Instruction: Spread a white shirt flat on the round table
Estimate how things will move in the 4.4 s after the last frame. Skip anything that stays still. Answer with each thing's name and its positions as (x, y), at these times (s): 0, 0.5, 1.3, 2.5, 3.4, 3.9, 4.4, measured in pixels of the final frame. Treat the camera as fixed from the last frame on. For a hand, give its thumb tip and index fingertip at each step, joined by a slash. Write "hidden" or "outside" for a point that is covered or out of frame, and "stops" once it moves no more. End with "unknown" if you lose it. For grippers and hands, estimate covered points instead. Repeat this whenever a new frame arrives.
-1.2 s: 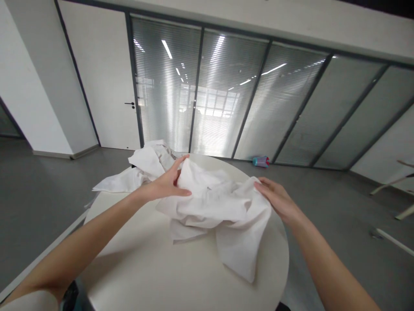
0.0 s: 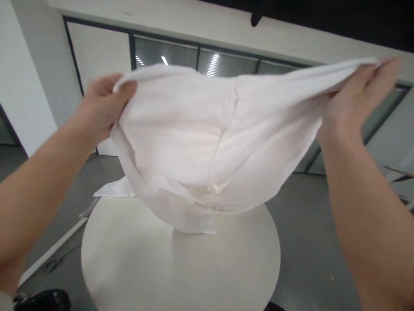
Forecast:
white shirt: (204, 201) (198, 219) (191, 240) (190, 241) (200, 236) (203, 237) (204, 235)
white shirt: (118, 187) (134, 179) (155, 168) stops

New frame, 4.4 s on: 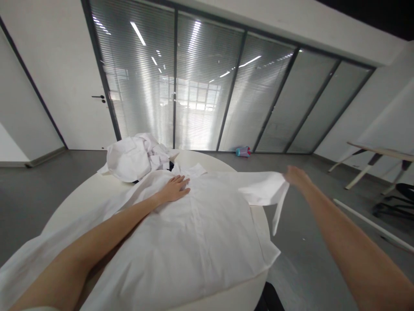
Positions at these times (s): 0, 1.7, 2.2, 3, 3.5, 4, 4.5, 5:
white shirt: (194, 229) (181, 229) (185, 230) (182, 227) (176, 236) (180, 299) (181, 263) (180, 257)
left hand: (188, 189)/(189, 180) (51, 165)/(44, 167) (84, 282)/(87, 274) (104, 290)/(111, 262) (83, 218)/(108, 216) outside (169, 222)/(168, 202) (171, 204)/(166, 198)

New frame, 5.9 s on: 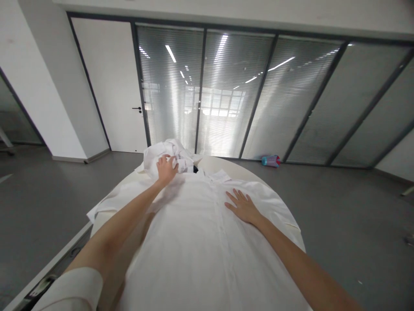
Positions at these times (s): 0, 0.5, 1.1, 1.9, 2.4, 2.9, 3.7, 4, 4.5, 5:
white shirt: (162, 158) (166, 158) (190, 180) (200, 199) (181, 220) (179, 221) (186, 223) (187, 212) (206, 218) (214, 225)
left hand: (177, 164)/(175, 157) (154, 142)/(157, 140) (199, 185)/(211, 180) (190, 235)/(202, 234) (180, 184)/(175, 179) unknown
right hand: (225, 203)/(227, 192) (226, 204)/(227, 194) (207, 184)/(205, 180) (216, 197)/(210, 188) (200, 215)/(202, 214) (203, 210)/(202, 209) (197, 170)/(194, 171) (219, 142)/(216, 141) (271, 205)/(268, 203) (240, 183)/(237, 187)

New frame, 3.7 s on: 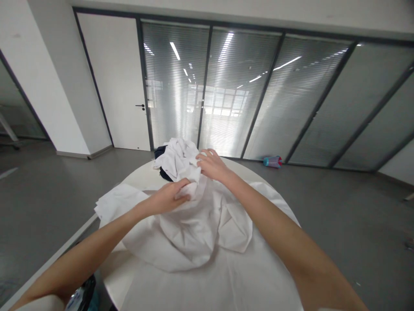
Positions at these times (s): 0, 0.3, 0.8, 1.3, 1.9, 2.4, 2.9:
white shirt: (191, 220) (193, 209) (211, 216) (218, 223) (224, 218) (213, 216) (206, 219)
left hand: (189, 197)/(191, 191) (177, 182)/(176, 179) (193, 187)/(190, 180) (199, 218)/(207, 212) unknown
right hand: (201, 169)/(198, 169) (226, 142)/(223, 141) (276, 206)/(272, 203) (244, 183)/(241, 186) (322, 150)/(320, 150) (291, 191)/(293, 195) (229, 199)/(229, 199)

